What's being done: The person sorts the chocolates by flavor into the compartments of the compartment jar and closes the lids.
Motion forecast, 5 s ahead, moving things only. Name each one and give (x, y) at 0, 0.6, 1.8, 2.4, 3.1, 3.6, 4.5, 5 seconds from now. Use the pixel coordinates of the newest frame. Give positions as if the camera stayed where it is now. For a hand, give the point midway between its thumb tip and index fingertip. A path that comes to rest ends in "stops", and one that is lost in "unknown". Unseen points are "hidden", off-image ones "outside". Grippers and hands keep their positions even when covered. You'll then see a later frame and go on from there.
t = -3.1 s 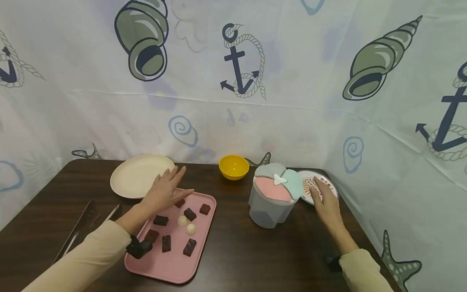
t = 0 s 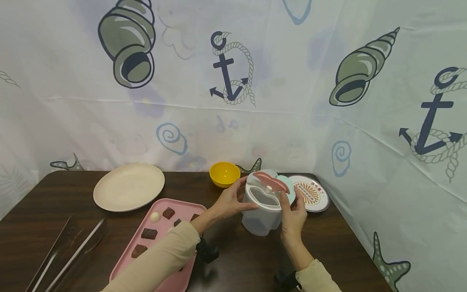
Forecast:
metal tongs: (64, 255) (64, 255) (64, 256) (91, 251) (104, 260) (109, 259) (111, 256) (117, 243)
square brown milk chocolate: (139, 251) (139, 251) (139, 251) (139, 251) (139, 251) (139, 251) (140, 246) (149, 232)
left hand: (248, 190) (228, 190) (54, 267) (77, 260) (90, 267) (96, 263) (95, 262) (105, 249)

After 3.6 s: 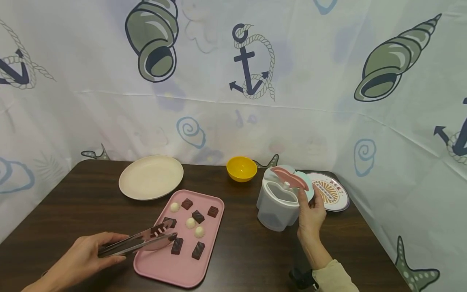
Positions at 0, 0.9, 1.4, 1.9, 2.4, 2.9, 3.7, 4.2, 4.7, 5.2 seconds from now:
metal tongs: (135, 243) (136, 241) (142, 230) (188, 202) (254, 185) (260, 189) (241, 184) (169, 197) (169, 206) (170, 208)
square brown milk chocolate: (159, 235) (161, 234) (170, 221) hidden hidden hidden hidden hidden hidden hidden
left hand: (122, 247) (121, 246) (130, 234) (175, 207) (239, 190) (245, 192) (226, 188) (157, 201) (160, 209) (161, 210)

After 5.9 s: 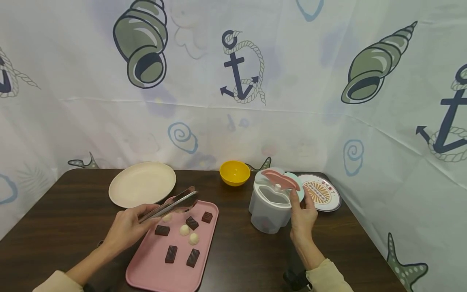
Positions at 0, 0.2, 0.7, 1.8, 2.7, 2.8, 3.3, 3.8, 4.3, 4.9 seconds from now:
metal tongs: (165, 208) (177, 199) (232, 187) (252, 194) (187, 213) (187, 213) (185, 216) (186, 215) stops
left hand: (155, 213) (166, 206) (219, 195) (237, 198) (177, 216) stops

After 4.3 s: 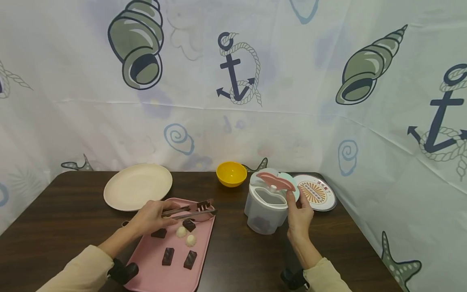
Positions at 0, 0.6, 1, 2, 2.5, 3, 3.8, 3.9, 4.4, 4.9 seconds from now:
metal tongs: (184, 213) (185, 213) (182, 212) (214, 194) (246, 193) (248, 197) (104, 226) (94, 233) (85, 247) (94, 249)
left hand: (174, 215) (171, 215) (169, 215) (201, 200) (231, 197) (232, 198) (99, 228) (87, 234) (71, 251) (89, 226)

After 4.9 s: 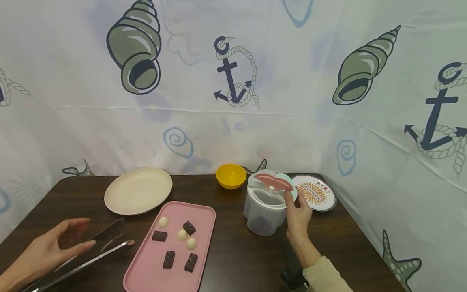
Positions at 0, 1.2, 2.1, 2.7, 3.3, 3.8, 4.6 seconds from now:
left hand: (89, 230) (248, 175) (246, 184) (246, 186) (241, 185) (239, 188) (240, 191)
right hand: (284, 188) (285, 189) (281, 192) (280, 195) (285, 191) (284, 193) (277, 200)

